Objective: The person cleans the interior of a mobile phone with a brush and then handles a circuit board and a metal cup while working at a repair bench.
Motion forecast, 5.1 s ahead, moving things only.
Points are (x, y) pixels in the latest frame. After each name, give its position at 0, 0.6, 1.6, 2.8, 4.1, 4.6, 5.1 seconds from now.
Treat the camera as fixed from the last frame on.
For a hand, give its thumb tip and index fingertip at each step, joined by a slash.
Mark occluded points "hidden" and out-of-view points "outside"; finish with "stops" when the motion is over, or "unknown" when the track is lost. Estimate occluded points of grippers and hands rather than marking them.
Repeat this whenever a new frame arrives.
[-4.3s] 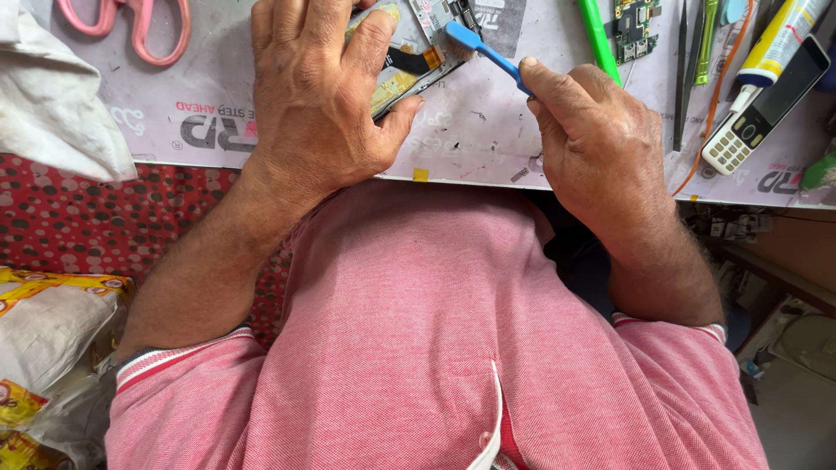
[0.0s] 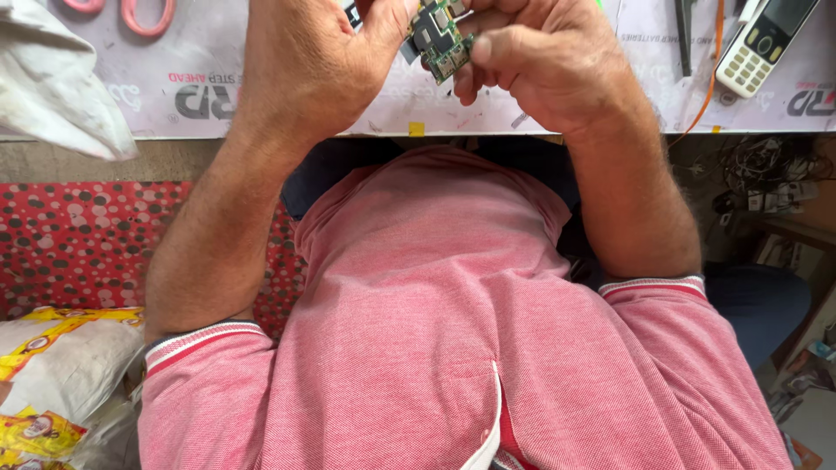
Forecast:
green circuit board: (440, 39) (448, 7) outside outside outside outside outside
left hand: outside/(387, 9) outside outside outside (430, 13)/outside (434, 20)/outside unknown
right hand: (482, 49)/(459, 27) (472, 22)/outside outside outside outside outside outside

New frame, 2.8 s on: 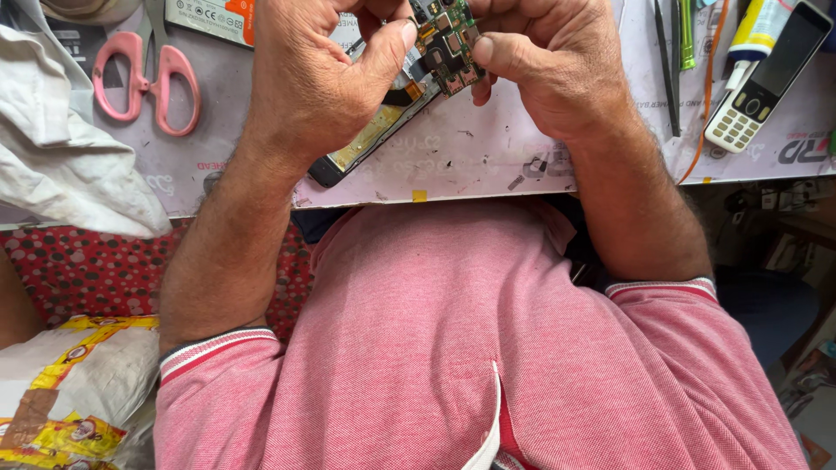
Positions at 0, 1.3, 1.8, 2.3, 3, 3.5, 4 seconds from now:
green circuit board: (447, 42) (462, 58) (451, 45) (454, 41) (449, 38) (450, 42) (476, 57)
left hand: (400, 25)/(404, 28) (427, 78)/(404, 43) (431, 83)/(426, 28) unknown
right hand: (483, 45)/(473, 20) (495, 47)/(486, 52) (475, 28)/(475, 37) (490, 36)/(479, 43) (465, 43)/(464, 28) (452, 68)/(454, 29) (486, 50)/(483, 60)

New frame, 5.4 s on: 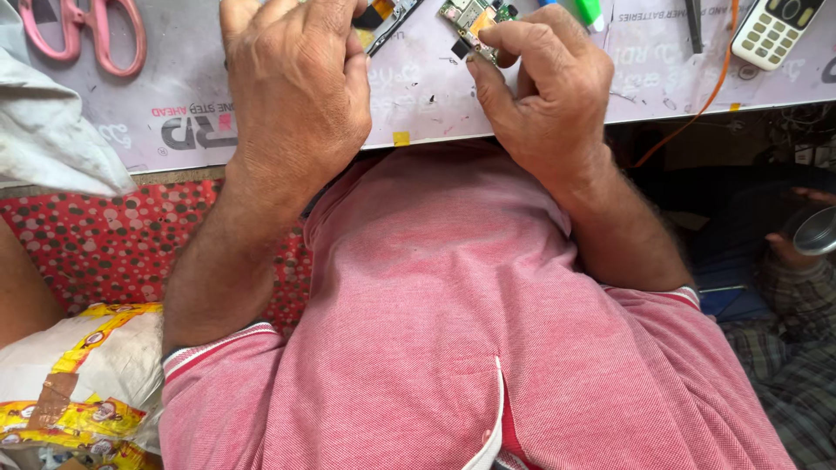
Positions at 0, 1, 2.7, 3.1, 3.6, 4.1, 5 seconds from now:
green circuit board: (478, 22) (486, 15) outside stops
steel cup: (815, 231) (815, 231) hidden (803, 126) (590, 74) (555, 94) hidden
left hand: (340, 53)/(354, 14) (356, 48)/outside (396, 82)/(396, 42) (466, 119)/(462, 55) (491, 109)/(454, 15) (480, 117)/(445, 24) outside
right hand: (473, 53)/(489, 31) (487, 37)/(506, 32) unknown

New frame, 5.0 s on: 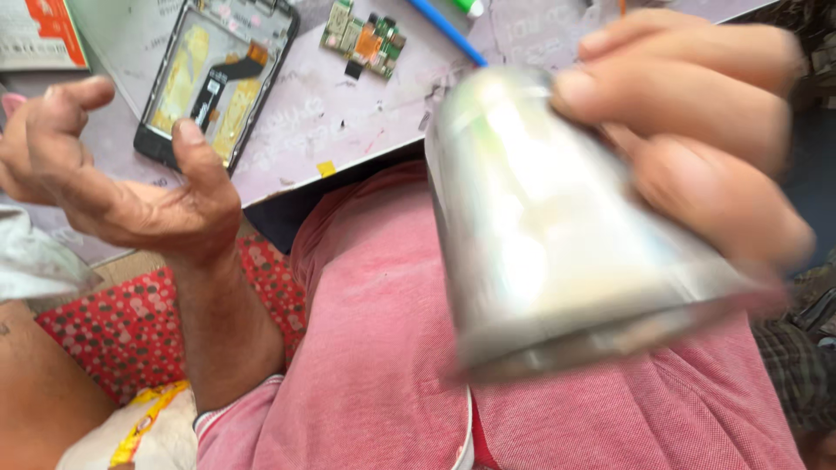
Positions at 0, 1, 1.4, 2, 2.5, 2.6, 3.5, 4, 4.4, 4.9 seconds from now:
steel cup: (575, 235) (727, 396) (765, 379) outside (694, 389) (723, 328) (628, 11) (628, 17) (646, 105) (695, 286)
opened smartphone frame: (217, 81) (217, 81) (217, 81) (217, 81) (217, 81) (217, 81) (252, 100) (253, 96) (244, 93) (232, 68)
left hand: (185, 121)/(75, 98) (161, 98)/(56, 74) (157, 100)/(48, 76) (156, 106)/(60, 86) (144, 104)/(48, 85) (148, 116)/(49, 96) (254, 154)/(215, 111) (255, 152)/(216, 109) (245, 144)/(210, 102) (239, 131)/(201, 90)
right hand: (540, 178)/(685, 113) outside outside/(752, 163) outside outside (755, 111)/outside (590, 66)/outside (578, 83)/(750, 11) (597, 98)/(778, 64) (680, 128)/outside

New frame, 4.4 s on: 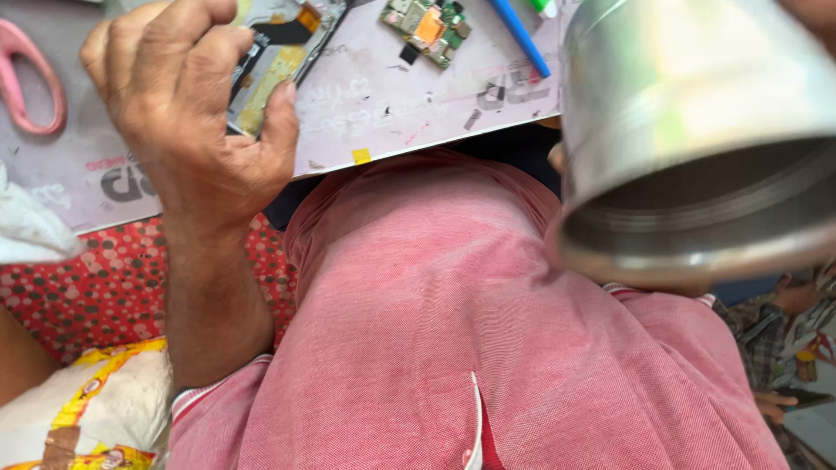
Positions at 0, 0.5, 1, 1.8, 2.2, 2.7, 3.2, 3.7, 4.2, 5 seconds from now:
blue toothbrush: (509, 18) (509, 18) (509, 18) (509, 18) (509, 18) (509, 18) outside outside (545, 44) (545, 44)
green circuit board: (426, 25) (426, 25) (426, 25) (426, 25) (426, 25) (426, 25) (426, 25) (426, 25) (399, 26) (324, 30)
steel cup: (699, 137) (725, 321) (808, 398) (811, 115) hidden hidden hidden hidden hidden hidden
opened smartphone frame: (277, 47) (273, 13) (245, 16) (247, 23) (270, 45) (281, 64) (282, 63) (269, 55) stops
left hand: (270, 105)/(243, 51) (266, 89)/(236, 35) (261, 74)/(217, 27) (246, 111)/(215, 75) (267, 109)/(232, 68) (304, 113)/(266, 72) (284, 118)/(255, 76) (284, 117)/(259, 67) (291, 124)/(270, 75) (293, 96)/(254, 35)
right hand: (629, 119)/(821, 119) (732, 166)/outside (782, 294)/outside (772, 109)/(809, 126) (831, 33)/outside (731, 47)/(753, 42) (519, 29)/(510, 0) (529, 17)/outside (433, 74)/(447, 7) (370, 18)/(387, 13)

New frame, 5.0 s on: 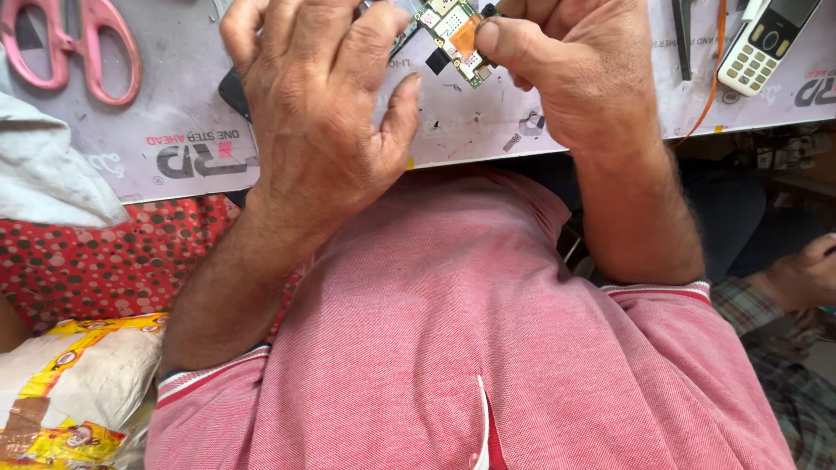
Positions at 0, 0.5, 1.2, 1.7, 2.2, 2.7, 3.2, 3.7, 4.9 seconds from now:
green circuit board: (458, 37) (469, 19) (470, 28) (467, 34) (459, 10) (463, 30) (458, 30) (455, 32) (445, 56)
opened smartphone frame: (327, 46) (381, 44) (376, 48) (377, 48) (355, 11) (373, 45) (374, 48) (350, 39) (263, 87)
left hand: (398, 89)/(391, 28) (378, 93)/(375, 47) (357, 83)/(370, 29) (361, 78)/(367, 24) (345, 82)/(366, 32) (365, 80)/(371, 29) (361, 77)/(367, 4) (354, 74)/(366, 40) (441, 112)/(422, 49)
right hand: (485, 31)/(502, 30) (495, 4)/outside (492, 6)/(501, 12) (489, 17)/(496, 27) (479, 9)/(480, 31) (486, 5)/(491, 27) (480, 16)/(489, 22) (478, 16)/(489, 29) (460, 50)/(464, 35)

